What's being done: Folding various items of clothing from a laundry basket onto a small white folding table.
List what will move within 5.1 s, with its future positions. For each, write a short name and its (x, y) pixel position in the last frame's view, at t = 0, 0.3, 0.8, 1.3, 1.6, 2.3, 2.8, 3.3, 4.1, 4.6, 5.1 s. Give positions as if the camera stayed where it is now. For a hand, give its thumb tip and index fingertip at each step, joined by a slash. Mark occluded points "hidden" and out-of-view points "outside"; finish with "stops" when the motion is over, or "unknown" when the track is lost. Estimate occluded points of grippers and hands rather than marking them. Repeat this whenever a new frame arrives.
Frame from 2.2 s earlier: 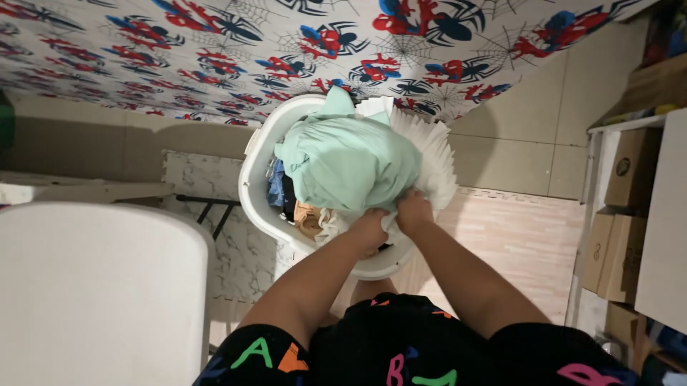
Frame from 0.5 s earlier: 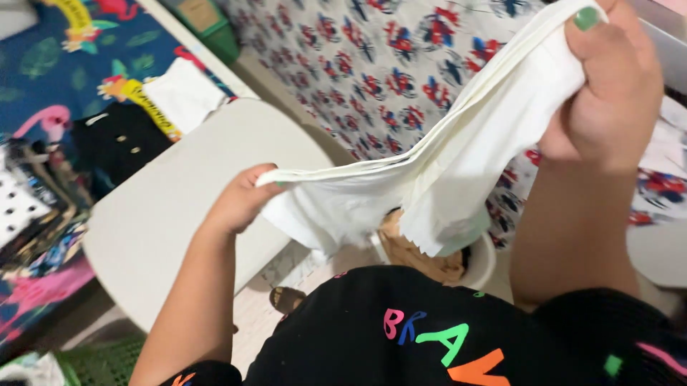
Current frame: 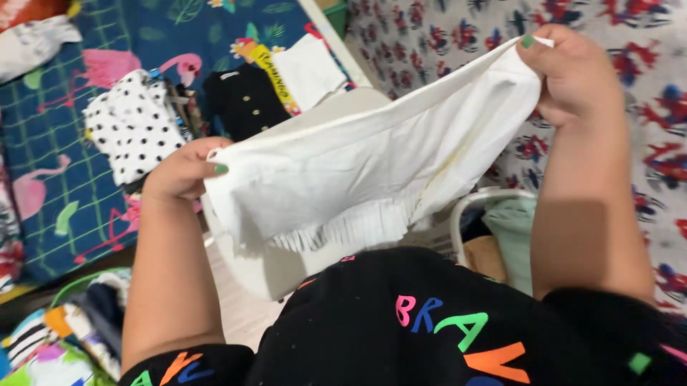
white pleated skirt: (370, 177) (328, 152) (325, 143) (319, 135) (335, 155) (319, 94) (306, 79) (323, 179) (313, 173) (316, 181) (310, 181)
left hand: (224, 169)/(241, 159) (221, 117)/(226, 112) (252, 132)/(255, 128) (332, 151)/(329, 128) (328, 145)/(335, 123) (265, 91)/(263, 77) (264, 135)/(264, 120) (314, 270)/(319, 265) (284, 205)/(251, 201) (286, 211)/(271, 209) (272, 209)/(252, 211)
right hand: (525, 42)/(526, 43) (420, 52)/(422, 54) (370, 87)/(368, 88) (330, 136)/(330, 105) (344, 132)/(337, 113) (365, 58)/(349, 7) (359, 93)/(355, 73) (381, 224)/(379, 220) (340, 166)/(342, 145) (322, 187)/(311, 162) (329, 190)/(341, 184)

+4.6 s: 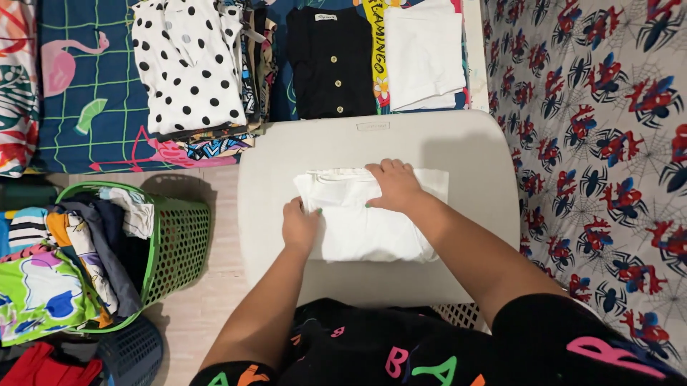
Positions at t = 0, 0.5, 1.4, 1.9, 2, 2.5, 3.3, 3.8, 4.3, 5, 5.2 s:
white pleated skirt: (367, 217) (360, 216) (403, 155) (416, 41) (414, 46) (403, 46) (413, 21) stops
left hand: (319, 212)/(302, 200) (304, 205)/(281, 198) (374, 151)/(369, 113) (385, 31)/(383, 11) (378, 41)/(379, 37) (369, 87)/(366, 74) (407, 108)/(392, 73) (450, 202)/(457, 155) (564, 324)/(603, 288) (587, 356)/(625, 340) (546, 339)/(563, 326)
right hand: (370, 205)/(368, 167) (377, 212)/(393, 204) (435, 139)/(430, 113) (445, 29)/outside (440, 34)/(455, 15) (423, 78)/(433, 60) (423, 121)/(443, 90) (499, 197)/(545, 167) (591, 341)/(655, 344) outside outside

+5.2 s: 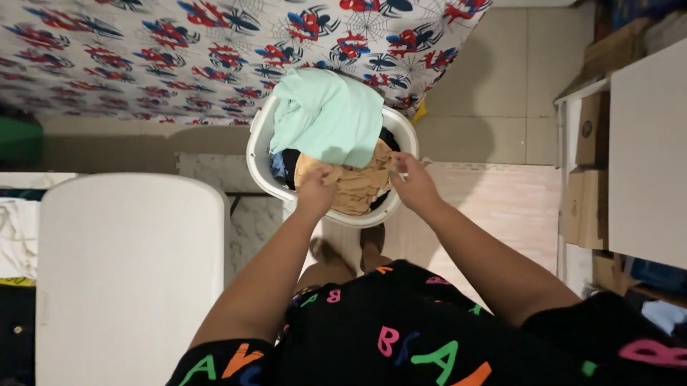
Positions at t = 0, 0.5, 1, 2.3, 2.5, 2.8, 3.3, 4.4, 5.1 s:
peach printed T-shirt: (354, 184) (368, 188) (371, 171) hidden hidden hidden hidden outside (69, 374)
left hand: (333, 183)/(328, 166) (365, 209)/(367, 185) (367, 194)/(362, 190) (88, 168)/(48, 76) (78, 218)/(43, 159) outside outside unknown
right hand: (392, 174)/(395, 156) (382, 205)/(385, 174) (391, 192)/(396, 185) (274, 7)/(251, 14) outside/(184, 16) outside outside outside (93, 232)/(92, 227)

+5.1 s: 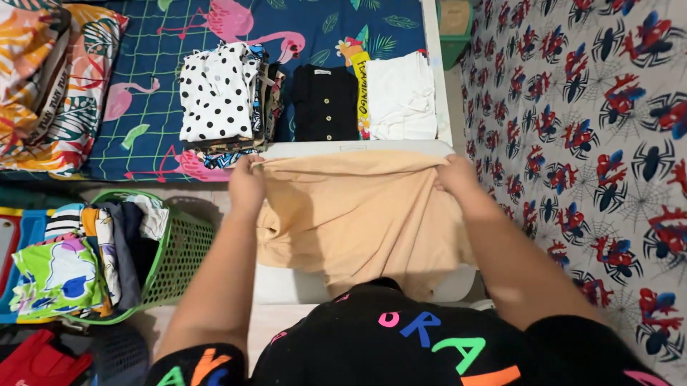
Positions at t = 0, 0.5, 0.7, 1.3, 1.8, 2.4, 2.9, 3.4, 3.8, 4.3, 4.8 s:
peach printed T-shirt: (360, 220) (359, 216) (360, 216) (371, 205) (384, 205) (381, 197) (392, 187) (393, 187) (397, 194) (391, 202) (388, 191)
left hand: (262, 167)/(263, 163) (321, 281)/(341, 262) (310, 300)/(328, 271) (324, 230)/(320, 232) (323, 204)/(324, 205) (314, 234)/(311, 229) (323, 215)/(321, 200) (302, 197)/(298, 191) (295, 181)/(296, 178) (300, 179)/(306, 176) (262, 180)/(264, 175)
right hand: (438, 166)/(439, 160) (401, 249)/(403, 230) (386, 303)/(387, 277) (433, 245)/(428, 243) (418, 234)/(426, 219) (425, 243)/(443, 233) (504, 196)/(508, 186) (518, 180)/(517, 179) (545, 189)/(534, 180) (536, 221)/(530, 205) (576, 170)/(564, 160)

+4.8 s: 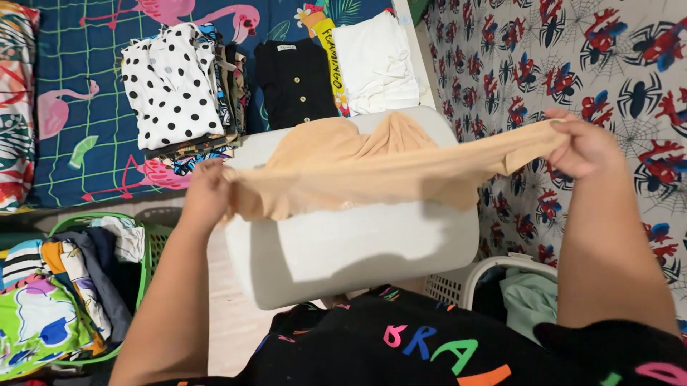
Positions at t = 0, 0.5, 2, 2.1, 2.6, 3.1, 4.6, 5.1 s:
peach printed T-shirt: (365, 172) (363, 167) (343, 114) (340, 121) (341, 96) (337, 49) (368, 186) (366, 185)
left hand: (227, 177)/(229, 171) (221, 172)/(221, 152) (166, 115)/(158, 105) (171, 134)/(164, 116) (181, 55)/(194, 54) outside (260, 282)/(264, 256) (256, 219)/(250, 207)
right hand: (555, 125)/(543, 116) (531, 110)/(521, 98) (494, 39)/(496, 27) (492, 79)/(484, 48) (477, 10)/(463, 25) unknown

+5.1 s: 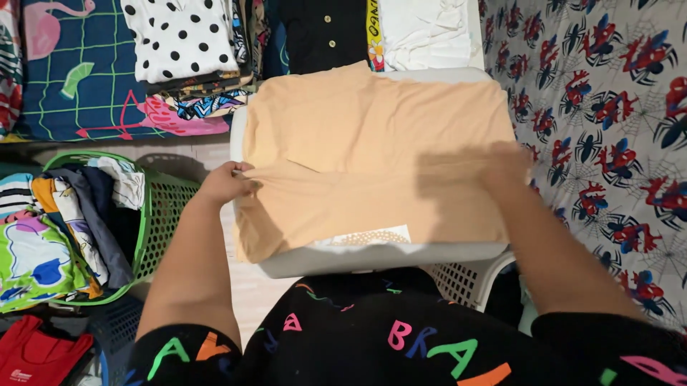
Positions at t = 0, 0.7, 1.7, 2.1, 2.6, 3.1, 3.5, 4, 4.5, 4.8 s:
peach printed T-shirt: (376, 166) (358, 158) (373, 180) (366, 174) (356, 172) (373, 203) (377, 205) (375, 205) (367, 204) (364, 200)
left hand: (254, 186)/(248, 171) (229, 187)/(239, 174) (260, 133)/(236, 134) (238, 118)/(239, 117) (229, 100)/(232, 108) (232, 203)/(234, 197) (268, 203)/(260, 202) (252, 222)/(251, 225) (272, 213)/(261, 202) (289, 207)/(270, 185)
right hand: (473, 170)/(479, 164) (294, 190)/(286, 178) (447, 116)/(441, 105) (479, 121)/(481, 94) (499, 130)/(499, 124) (512, 207)/(521, 202) (519, 215)/(526, 213) (528, 214)/(531, 210) (518, 183)/(522, 182) (520, 169)/(519, 174)

